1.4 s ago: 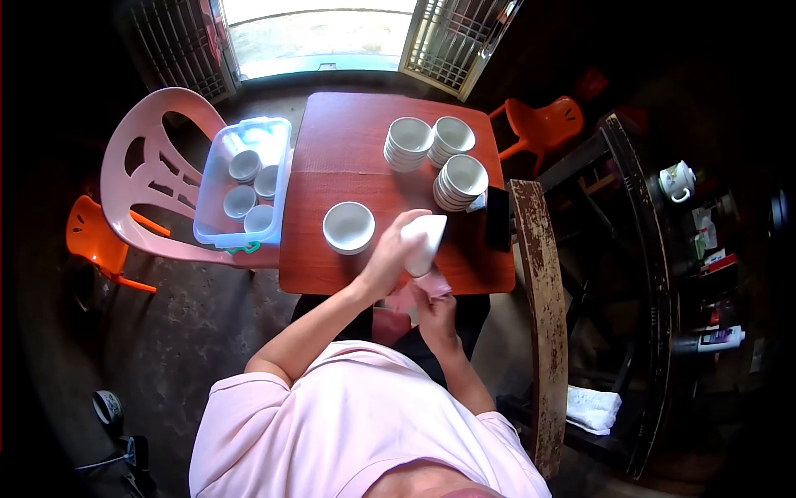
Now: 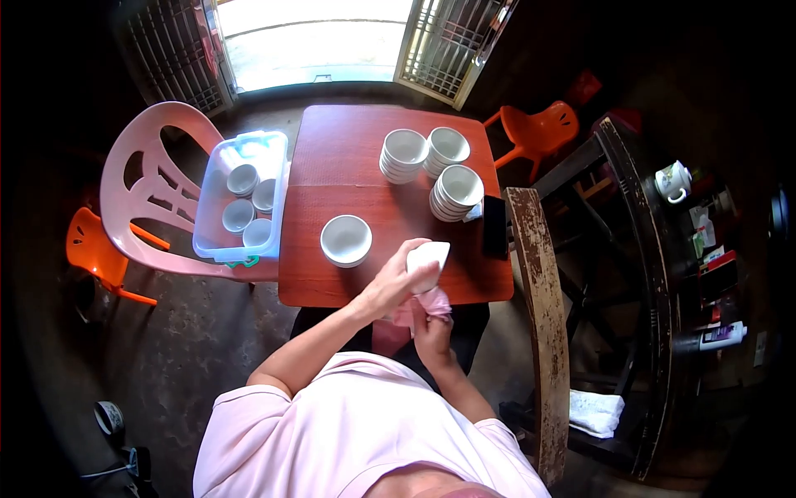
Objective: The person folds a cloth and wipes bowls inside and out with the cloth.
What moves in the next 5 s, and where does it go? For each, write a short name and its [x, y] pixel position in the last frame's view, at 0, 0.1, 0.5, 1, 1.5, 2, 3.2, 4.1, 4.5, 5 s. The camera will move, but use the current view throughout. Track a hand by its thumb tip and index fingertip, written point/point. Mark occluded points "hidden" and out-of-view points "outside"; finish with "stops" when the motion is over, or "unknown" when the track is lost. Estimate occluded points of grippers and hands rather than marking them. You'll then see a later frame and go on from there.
white ceramic bowl: [428, 265] [427, 271] [418, 273] [427, 264] [424, 275] [418, 269] [411, 283] [429, 268] [436, 261] [435, 286]
pink cloth: [428, 305] [422, 306] [413, 306] [427, 305] [418, 303] [417, 304] [422, 296] [431, 303] [451, 294] [466, 297]
left hand: [431, 263]/[430, 246] [424, 247]/[431, 257] [414, 240]/[425, 262] [424, 250]/[431, 248] [429, 251]/[427, 265] [418, 258]/[421, 255] [408, 247]/[420, 261] [424, 259]/[435, 250] [430, 274]/[434, 249] [418, 277]/[434, 271]
right hand: [414, 300]/[415, 290] [407, 303]/[411, 289] [405, 304]/[405, 290] [418, 300]/[419, 291] [412, 303]/[411, 287] [413, 302]/[411, 285] [416, 310]/[413, 301] [423, 296]/[424, 288] [459, 282]/[443, 278] [481, 266]/[461, 262]

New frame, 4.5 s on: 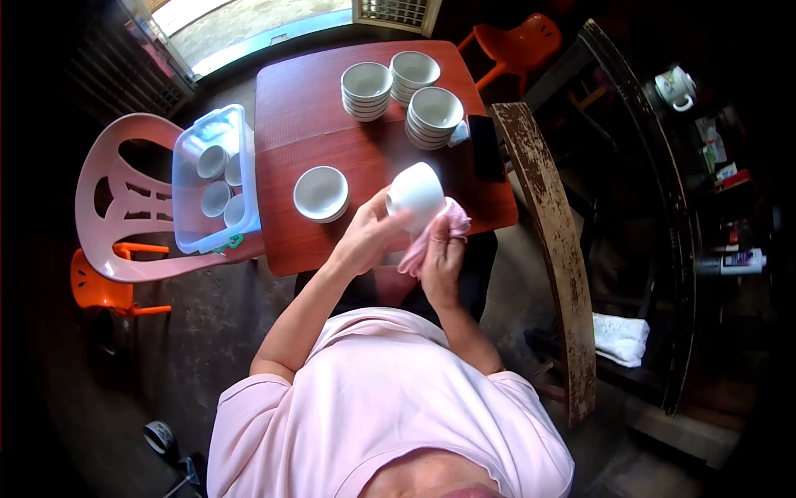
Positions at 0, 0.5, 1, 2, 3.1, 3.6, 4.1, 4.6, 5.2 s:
white ceramic bowl: [415, 197] [416, 227] [407, 224] [431, 240] [423, 227] [433, 226] [414, 209] [226, 166] [210, 200]
pink cloth: [438, 233] [457, 233] [412, 236] [443, 220] [436, 208] [452, 228] [444, 242] [439, 238] [465, 245]
left hand: [409, 213]/[412, 184] [393, 221]/[415, 209] [417, 260]/[427, 248] [427, 265]/[438, 240] [419, 242]/[431, 230] [421, 264]/[434, 247] [424, 255]/[438, 218] [236, 187]/[237, 168] [217, 209]/[221, 200]
right hand: [444, 217]/[427, 215] [468, 195]/[445, 193] [404, 234]/[403, 212] [443, 195]/[417, 197] [434, 188]/[412, 192] [446, 197]/[425, 189] [429, 245]/[451, 217] [470, 223]/[452, 214] unknown

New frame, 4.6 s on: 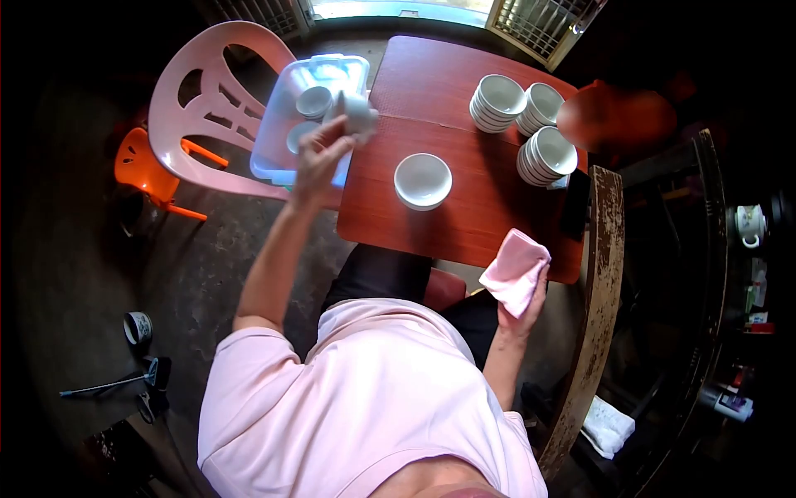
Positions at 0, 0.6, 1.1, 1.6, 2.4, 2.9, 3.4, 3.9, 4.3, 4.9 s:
white ceramic bowl: [353, 115] [300, 137] [305, 133] stops
white ceramic bowl: [423, 179] [423, 179] [423, 179] [423, 179] [426, 178] [455, 230] [476, 231] [491, 254] [490, 269] [500, 257]
pink cloth: [515, 271] [531, 287] [543, 298] [533, 285] [507, 253] [494, 221] [506, 228] [515, 222] [501, 230] [536, 236]
left hand: [353, 139]/[360, 121] [304, 148]/[311, 141] [308, 153]/[315, 144] [311, 140]/[314, 121] [429, 205]/[433, 198] [462, 233]/[468, 231] [483, 239]/[488, 227] [478, 257]/[489, 251] [481, 265]/[497, 263] [479, 277]/[495, 270]

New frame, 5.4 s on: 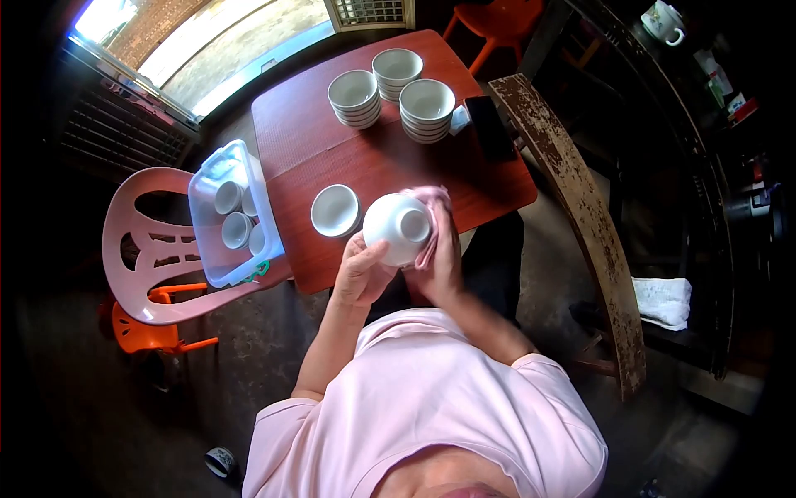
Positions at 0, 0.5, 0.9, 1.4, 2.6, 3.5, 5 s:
white ceramic bowl: [397, 229] [394, 243] [408, 240] [406, 242] [413, 239] [405, 250] [399, 228]
pink cloth: [432, 214] [429, 226] [427, 207] [414, 197] [405, 207] [393, 217] [412, 199]
left hand: [382, 244]/[397, 219] [360, 254]/[387, 229] [402, 283]/[408, 261] [403, 270]/[409, 250] [414, 268]/[419, 260] [404, 278]/[411, 265] [401, 262]/[404, 236]
right hand: [438, 218]/[418, 200] [431, 240]/[410, 214] [435, 200]/[414, 198] [430, 192]/[406, 203] [407, 204]/[398, 217] [389, 226]/[380, 226] [421, 192]/[395, 192]

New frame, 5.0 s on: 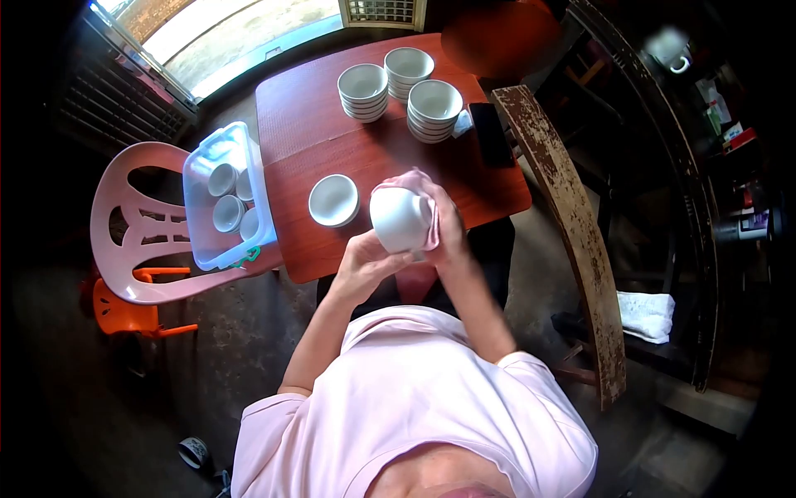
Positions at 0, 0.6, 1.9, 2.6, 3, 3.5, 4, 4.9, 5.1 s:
white ceramic bowl: [402, 220] [399, 234] [388, 230] [418, 247] [424, 252] [408, 237] [416, 233] [407, 211] [385, 214]
pink cloth: [418, 193] [417, 196] [410, 206] [420, 215] [434, 221] [434, 252] [444, 226] [427, 240] [403, 237]
left hand: [403, 254]/[406, 229] [367, 222]/[389, 210] [371, 227]/[388, 210] [416, 280]/[423, 267] [417, 285]/[421, 272] [397, 245]/[394, 243] [403, 240]/[402, 232] [399, 211]/[389, 187] [357, 193]/[385, 187]
right hand: [428, 186]/[402, 185] [420, 200]/[402, 200] [401, 215]/[397, 197] [405, 221]/[395, 220] [416, 206]/[419, 225] [436, 201]/[420, 205] [449, 193]/[432, 202] [428, 203]/[420, 202] [409, 222]/[405, 218]

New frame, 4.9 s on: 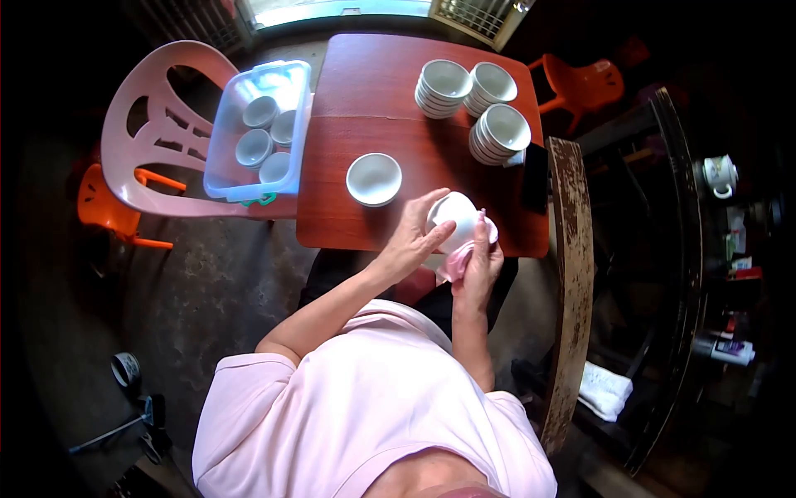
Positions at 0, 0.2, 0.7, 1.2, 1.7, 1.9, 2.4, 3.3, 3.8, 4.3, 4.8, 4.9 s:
white ceramic bowl: [454, 222] [431, 216] [425, 228] [432, 218] [435, 212] [428, 213] [431, 223] [433, 219] [432, 223] [437, 229] [426, 218] [429, 223]
pink cloth: [461, 256] [450, 247] [433, 237] [449, 234] [445, 239] [443, 229] [438, 252] [432, 248] [432, 236] [440, 240] [434, 234] [423, 252]
left hand: [450, 219]/[444, 191] [415, 186]/[439, 190] [413, 190]/[434, 199] [430, 205]/[440, 187] [441, 205]/[442, 185] [431, 195]/[437, 186] [436, 203]/[443, 196] [430, 198]/[445, 190] [428, 190]/[442, 200] [429, 186]/[449, 193] [413, 179]/[443, 198] [412, 184]/[442, 199]
right hand: [477, 223]/[467, 218] [463, 236]/[456, 229] [417, 256]/[416, 248] [419, 257]/[419, 244] [421, 259]/[427, 239] [409, 262]/[420, 235] [429, 280]/[423, 272] [418, 280]/[418, 263] [423, 280]/[417, 257] [421, 258]/[423, 238] [411, 277]/[413, 249] [415, 290]/[409, 262]

